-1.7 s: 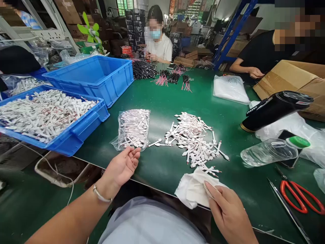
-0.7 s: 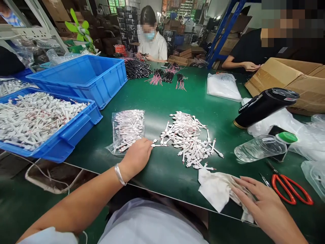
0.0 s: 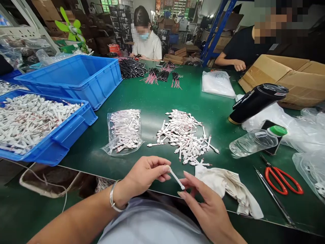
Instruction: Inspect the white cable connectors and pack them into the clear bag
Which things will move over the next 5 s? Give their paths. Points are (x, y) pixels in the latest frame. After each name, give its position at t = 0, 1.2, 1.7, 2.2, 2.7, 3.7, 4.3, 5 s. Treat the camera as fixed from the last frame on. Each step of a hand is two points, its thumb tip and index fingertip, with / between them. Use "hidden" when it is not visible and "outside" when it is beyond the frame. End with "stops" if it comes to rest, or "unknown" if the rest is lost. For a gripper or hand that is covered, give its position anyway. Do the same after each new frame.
white cable connector: (176, 178) (168, 172) (172, 177) (173, 177) (171, 173) (168, 171) (163, 173) (163, 169)
white cable connector: (155, 144) (160, 144) (172, 174) (172, 174) (172, 171) (169, 170) (164, 170) (164, 166)
left hand: (171, 166)/(171, 164) (151, 147)/(154, 151) (167, 178)/(169, 183) (170, 171)/(167, 182) (165, 169)/(164, 174) (168, 165)/(170, 165) (159, 165)/(160, 171) (156, 171)/(155, 175)
right hand: (186, 193)/(185, 176) (182, 180)/(189, 193) (182, 184)/(174, 173) (182, 177)/(178, 184) (187, 169)/(182, 168) (180, 172)/(174, 168) (176, 170)/(172, 169) (174, 179)/(170, 177)

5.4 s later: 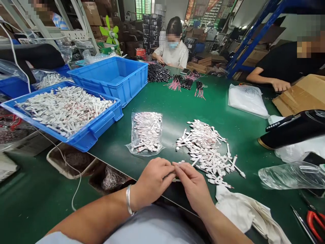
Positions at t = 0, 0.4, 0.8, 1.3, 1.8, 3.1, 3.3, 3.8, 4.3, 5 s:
white cloth: (247, 212) (247, 212) (247, 212) (247, 212) (247, 212) (247, 212) (247, 212) (229, 203) (259, 218) (259, 218)
pile of white cable connectors: (206, 149) (206, 149) (206, 149) (206, 149) (206, 149) (196, 144) (191, 152) (193, 151) (196, 151) (193, 154)
left hand: (173, 174)/(178, 173) (151, 173)/(156, 173) (152, 177)/(157, 176) (156, 174)/(161, 169) (153, 149)/(153, 149) (200, 173)/(205, 164) (192, 180)/(200, 172) (190, 180)/(199, 171) (197, 178)/(202, 172) (196, 187)/(198, 188)
right hand: (177, 167)/(170, 168) (150, 149)/(148, 152) (182, 184)/(172, 179) (168, 177)/(165, 166) (225, 185)/(223, 180) unknown

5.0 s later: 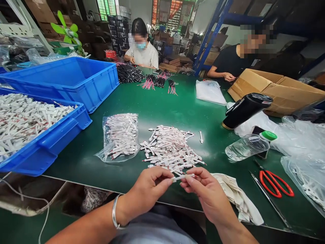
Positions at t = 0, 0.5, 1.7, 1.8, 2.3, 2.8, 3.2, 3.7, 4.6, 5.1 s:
bunch of white cable connectors: (182, 177) (167, 187) (148, 190) (151, 190) (152, 183) (143, 186) (138, 178) (143, 185) (151, 181) (143, 190)
left hand: (172, 181)/(175, 181) (164, 177)/(160, 189) (157, 165)/(156, 180) (157, 167)/(156, 179) (167, 182)/(168, 181) (149, 164)/(149, 179) (154, 179)/(152, 171) (154, 167)/(154, 179) (164, 177)/(167, 181) (151, 162)/(150, 176)
right hand: (186, 176)/(187, 174) (172, 193)/(171, 203) (173, 182)/(174, 184) (175, 174)/(177, 177) (175, 177)/(177, 179) (163, 194)/(160, 197) (170, 177)/(168, 181) (163, 190)/(161, 197) (174, 177)/(175, 174) (168, 179)/(170, 182)

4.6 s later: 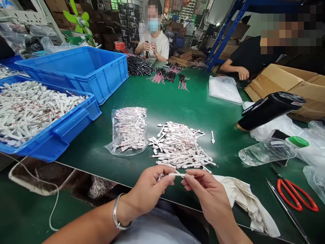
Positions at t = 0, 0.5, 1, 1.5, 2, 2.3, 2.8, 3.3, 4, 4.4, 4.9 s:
bunch of white cable connectors: (160, 178) (153, 187) (161, 180) (152, 188) (151, 180) (145, 191) (141, 174) (147, 178) (136, 159) hidden hidden
left hand: (175, 175)/(177, 180) (162, 159)/(159, 172) (177, 185)/(175, 176) (169, 167)/(166, 178) (166, 177)/(167, 176) (157, 169)/(158, 177) (156, 173)/(154, 167) (164, 170)/(159, 178) (145, 155)/(148, 155) (140, 149)/(143, 143) (142, 157)/(141, 139)
right hand: (186, 176)/(185, 173) (178, 178)/(179, 181) (186, 185)/(187, 195) (177, 181)/(175, 191) (179, 191)/(175, 186) (167, 199)/(164, 198) (176, 175)/(177, 182) (173, 183)/(171, 190) (154, 180)/(151, 177) (169, 184)/(165, 183) (190, 170)/(186, 167)

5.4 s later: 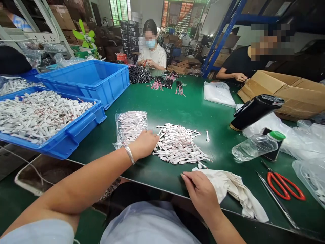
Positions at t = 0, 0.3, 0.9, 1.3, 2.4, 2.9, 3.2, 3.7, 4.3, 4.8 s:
bunch of white cable connectors: (159, 134) (160, 134) (173, 171) (173, 174) (158, 170) (158, 172) (157, 169) (153, 181) (158, 167) (154, 176)
left hand: (152, 143)/(158, 144) (156, 144)/(156, 150) (169, 178)/(173, 179) (169, 171)/(171, 175) (169, 176)/(168, 167) (170, 173)/(170, 177) (167, 163)/(165, 172) (163, 161)/(162, 169) (169, 168)/(171, 168) (168, 161)/(164, 168)
right hand: (185, 177)/(182, 176) (184, 178)/(182, 176) (184, 178)/(182, 166) (182, 178)/(177, 178) (177, 162)/(179, 167) (180, 180)/(177, 177) (175, 181)/(171, 181) (183, 161)/(182, 163) (180, 170)/(177, 174) (172, 173)/(171, 179)

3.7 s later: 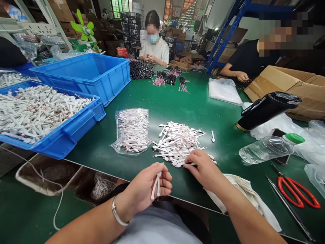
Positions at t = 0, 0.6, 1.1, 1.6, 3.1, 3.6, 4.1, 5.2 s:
bunch of white cable connectors: (156, 186) (160, 170) (157, 181) (150, 186) (155, 169) (156, 160) (154, 168) (153, 161)
left hand: (167, 164)/(165, 173) (173, 171)/(175, 171) (172, 164)/(168, 171) (163, 161)/(159, 167) (167, 148)/(164, 158) (169, 163)/(167, 157) (171, 153)/(165, 164) (168, 159)/(167, 164)
right hand: (187, 163)/(186, 164) (185, 174)/(182, 178) (176, 177)/(175, 183) (177, 160)/(178, 163) (175, 176)/(174, 180) (183, 164)/(184, 170) (181, 166)/(177, 168) (180, 166)/(176, 169)

